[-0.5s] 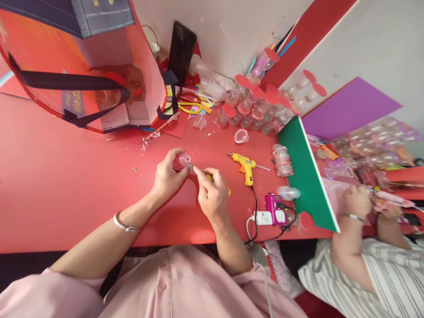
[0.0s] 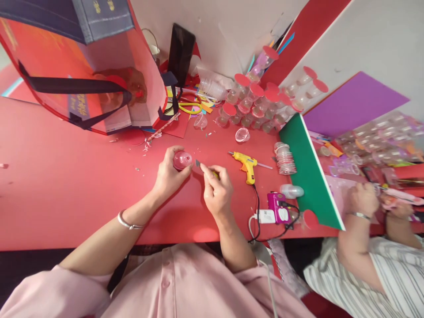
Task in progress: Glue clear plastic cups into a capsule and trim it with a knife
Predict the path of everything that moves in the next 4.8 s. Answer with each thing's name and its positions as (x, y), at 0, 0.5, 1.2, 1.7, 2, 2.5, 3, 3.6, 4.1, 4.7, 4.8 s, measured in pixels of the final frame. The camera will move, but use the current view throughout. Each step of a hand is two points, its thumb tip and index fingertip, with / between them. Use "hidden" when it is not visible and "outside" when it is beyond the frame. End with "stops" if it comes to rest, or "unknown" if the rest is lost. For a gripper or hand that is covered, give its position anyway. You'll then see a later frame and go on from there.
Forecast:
yellow utility knife: (213, 174) (211, 176) (224, 173) (212, 176) (211, 177) (213, 177) (211, 177) (212, 177) (216, 176) stops
left hand: (188, 166)/(182, 151) (192, 166)/(187, 155) (193, 165)/(187, 155) (193, 168)/(189, 153) (192, 167)/(190, 155) (193, 167)/(192, 156) (188, 168)/(186, 156) (188, 166)/(182, 153) (192, 168)/(185, 154) stops
right hand: (208, 175)/(201, 164) (204, 178)/(195, 166) (217, 173)/(210, 162) (205, 177)/(197, 166) (205, 177)/(197, 167) (206, 177)/(198, 166) (205, 178)/(196, 168) (205, 177)/(197, 167) (211, 176)/(202, 165) stops

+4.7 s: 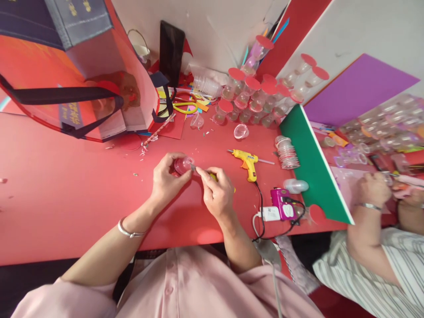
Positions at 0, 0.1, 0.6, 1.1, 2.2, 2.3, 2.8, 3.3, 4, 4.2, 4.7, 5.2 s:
right hand: (206, 179)/(196, 168) (208, 177)/(199, 167) (207, 178)/(198, 167) (204, 179)/(194, 169) (203, 180)/(193, 169) (204, 180)/(193, 170) (208, 178)/(198, 167) (203, 180)/(192, 170) (213, 176)/(205, 164) (204, 180)/(194, 169) (211, 176)/(202, 165) (211, 176)/(202, 166)

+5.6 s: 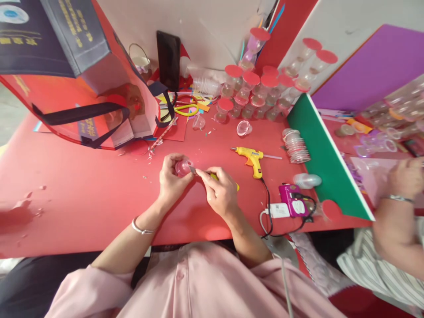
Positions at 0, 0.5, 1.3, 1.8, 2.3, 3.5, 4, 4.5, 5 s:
small clear plastic cup: (184, 167) (187, 168) (185, 168) (185, 169) (187, 168) (194, 170) (204, 185) (204, 185) (203, 181)
yellow utility knife: (213, 177) (219, 175) (215, 177) (216, 176) (216, 177) (223, 175) (220, 179) (227, 172) (229, 171)
left hand: (194, 170)/(184, 159) (195, 171)/(187, 161) (194, 171)/(183, 160) (193, 171)/(186, 161) (194, 172)/(188, 161) (198, 176)/(195, 162) (194, 168)/(194, 167) (185, 158)/(185, 169) (207, 187)/(204, 173)
right hand: (207, 179)/(197, 169) (212, 176)/(202, 167) (208, 179)/(197, 169) (208, 178)/(197, 168) (209, 178)/(198, 168) (215, 175)/(205, 164) (206, 178)/(198, 170) (217, 171)/(214, 161) (222, 173)/(216, 159)

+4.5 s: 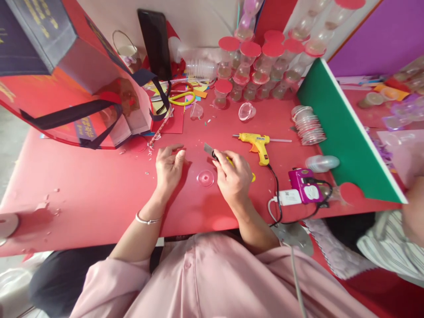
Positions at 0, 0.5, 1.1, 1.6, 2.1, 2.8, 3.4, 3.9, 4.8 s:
small clear plastic cup: (205, 178) (203, 173) (188, 158) (186, 156) (185, 158) (186, 160) (187, 159) (190, 160) (187, 162)
yellow utility knife: (229, 162) (230, 160) (218, 169) (216, 169) (216, 169) (219, 170) stops
left hand: (183, 151)/(186, 162) (209, 178)/(205, 164) (192, 163)/(186, 149) (188, 163)/(186, 147) (194, 162)/(188, 150) (193, 163)/(186, 154) (193, 163)/(186, 152) (196, 165)/(190, 154) (197, 166)/(189, 154)
right hand: (218, 161)/(213, 150) (223, 162)/(214, 149) (211, 171)/(197, 160) (212, 172)/(195, 160) (207, 172)/(196, 162) (206, 170)/(198, 162) stops

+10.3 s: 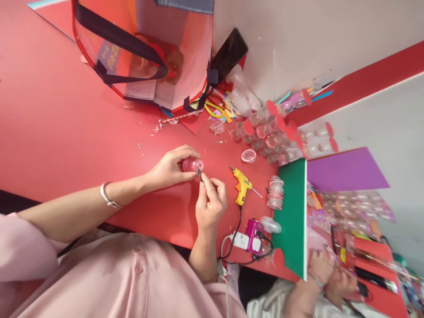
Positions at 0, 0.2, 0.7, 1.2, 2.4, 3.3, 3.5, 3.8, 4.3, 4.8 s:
yellow utility knife: (209, 187) (209, 187) (208, 187) (215, 186) (209, 187) (208, 186) (209, 187) (210, 187) (207, 187) (218, 187)
right hand: (204, 185)/(200, 175) (205, 184)/(202, 174) (204, 184)/(200, 175) (210, 183)/(207, 174) (206, 184)/(203, 174) (203, 184)/(201, 174) (207, 183)/(204, 173) (205, 184)/(203, 173) (203, 184)/(200, 175) (213, 183)/(211, 174)

